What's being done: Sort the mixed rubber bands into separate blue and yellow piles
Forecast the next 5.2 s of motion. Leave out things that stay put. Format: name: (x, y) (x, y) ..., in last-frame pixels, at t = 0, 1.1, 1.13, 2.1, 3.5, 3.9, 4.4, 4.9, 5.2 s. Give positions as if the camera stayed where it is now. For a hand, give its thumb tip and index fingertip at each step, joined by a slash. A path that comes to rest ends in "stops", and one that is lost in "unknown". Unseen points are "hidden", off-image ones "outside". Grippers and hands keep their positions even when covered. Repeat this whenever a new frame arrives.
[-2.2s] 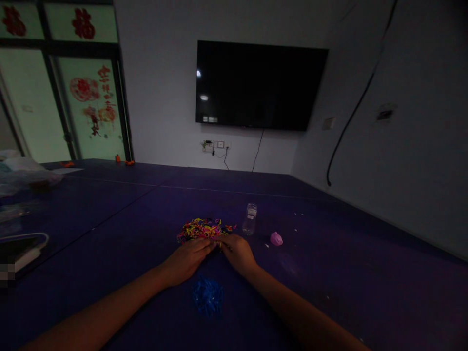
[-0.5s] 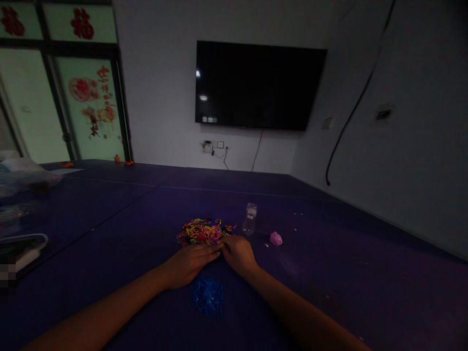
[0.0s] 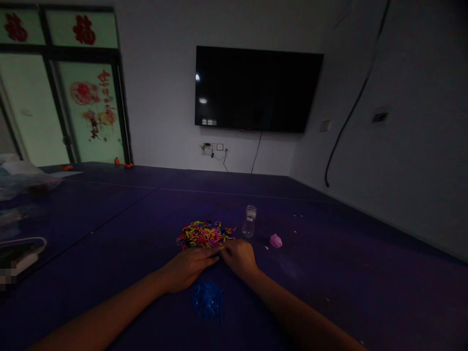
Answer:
left hand: (204, 267)/(222, 261) (207, 264)/(217, 259) (207, 265)/(217, 259) (207, 267)/(218, 261) (206, 267)/(218, 247) (206, 268)/(218, 247) (206, 269)/(220, 253) (207, 268)/(224, 258) (209, 270)/(225, 264)
right hand: (224, 249)/(225, 255) (226, 250)/(220, 251) (226, 249)/(221, 251) (222, 245)/(221, 242) (221, 246)/(216, 246) (221, 246)/(217, 247) (221, 249)/(219, 250) stops

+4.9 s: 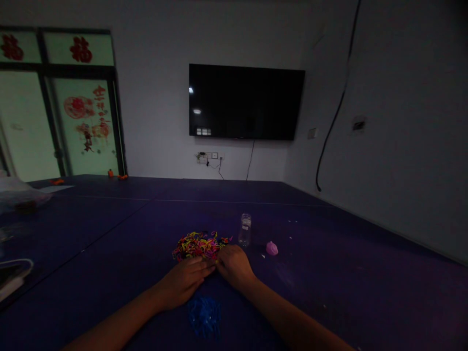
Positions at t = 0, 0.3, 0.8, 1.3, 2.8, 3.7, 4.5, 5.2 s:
small bunch of yellow rubber bands: (216, 261) (217, 262) (218, 261) (229, 256) (226, 258) (223, 259) (223, 258) (220, 256)
left hand: (204, 281)/(220, 270) (205, 283)/(221, 276) (204, 282)/(221, 275) (200, 275)/(212, 267) (208, 262)/(214, 263) (208, 263)/(213, 265) (209, 264)/(213, 266) (209, 258)/(214, 259)
right hand: (219, 262)/(219, 264) (219, 262)/(217, 263) (220, 261)/(219, 261) (230, 255)/(222, 255) (227, 258)/(222, 257) (223, 259)/(219, 259) (222, 257)/(219, 257) (220, 254)/(215, 249)

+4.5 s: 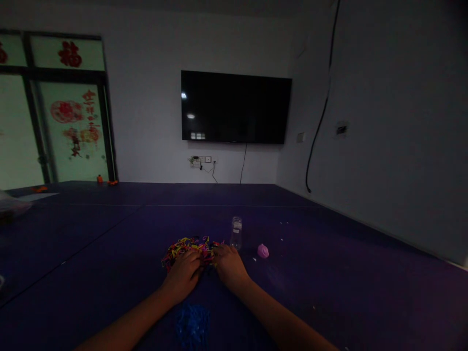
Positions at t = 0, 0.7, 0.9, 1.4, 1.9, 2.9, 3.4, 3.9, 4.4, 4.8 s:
left hand: (201, 270)/(205, 272) (201, 264)/(206, 265) (200, 262)/(206, 262) (202, 262)/(205, 265) (199, 264)/(204, 265) (203, 270)/(205, 274) (203, 269)/(205, 275) (205, 272)/(209, 272) (204, 275)/(209, 275) (204, 272)/(210, 271)
right hand: (214, 263)/(211, 262) (212, 259)/(207, 254) (211, 262)/(205, 256) (210, 263)/(204, 259) (208, 265)/(204, 262) (209, 267)/(207, 264) (210, 265)/(211, 265) stops

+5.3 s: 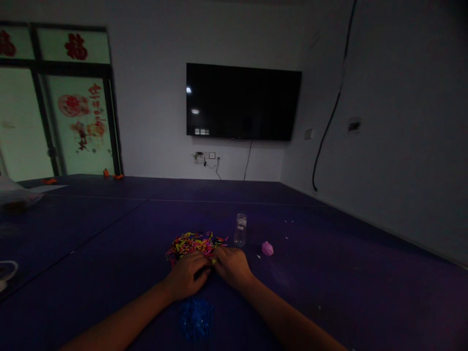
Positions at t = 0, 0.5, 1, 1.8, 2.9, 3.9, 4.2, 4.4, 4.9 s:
left hand: (209, 271)/(213, 271) (193, 251)/(200, 248) (195, 256)/(202, 257) (197, 253)/(204, 249) (204, 260)/(213, 252) (207, 266)/(217, 253) stops

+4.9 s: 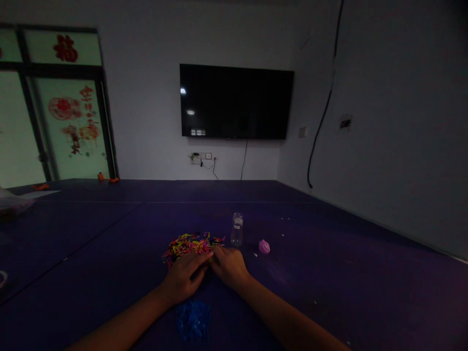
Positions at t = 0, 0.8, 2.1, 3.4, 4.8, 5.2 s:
left hand: (203, 268)/(213, 254) (194, 252)/(199, 242) (193, 254)/(200, 253) (200, 259)/(205, 260) (197, 255)/(200, 255) (196, 256)/(199, 255)

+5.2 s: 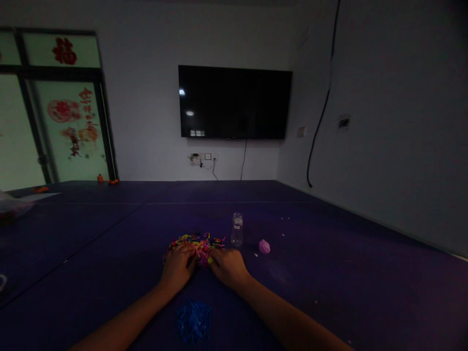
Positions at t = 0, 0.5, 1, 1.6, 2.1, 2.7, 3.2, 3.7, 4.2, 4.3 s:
left hand: (196, 257)/(199, 256) (194, 257)/(199, 256) (197, 256)/(208, 249) (199, 266)/(214, 256) (198, 266)/(212, 252) (199, 266)/(212, 254) (203, 266)/(212, 254) (205, 269)/(212, 255) stops

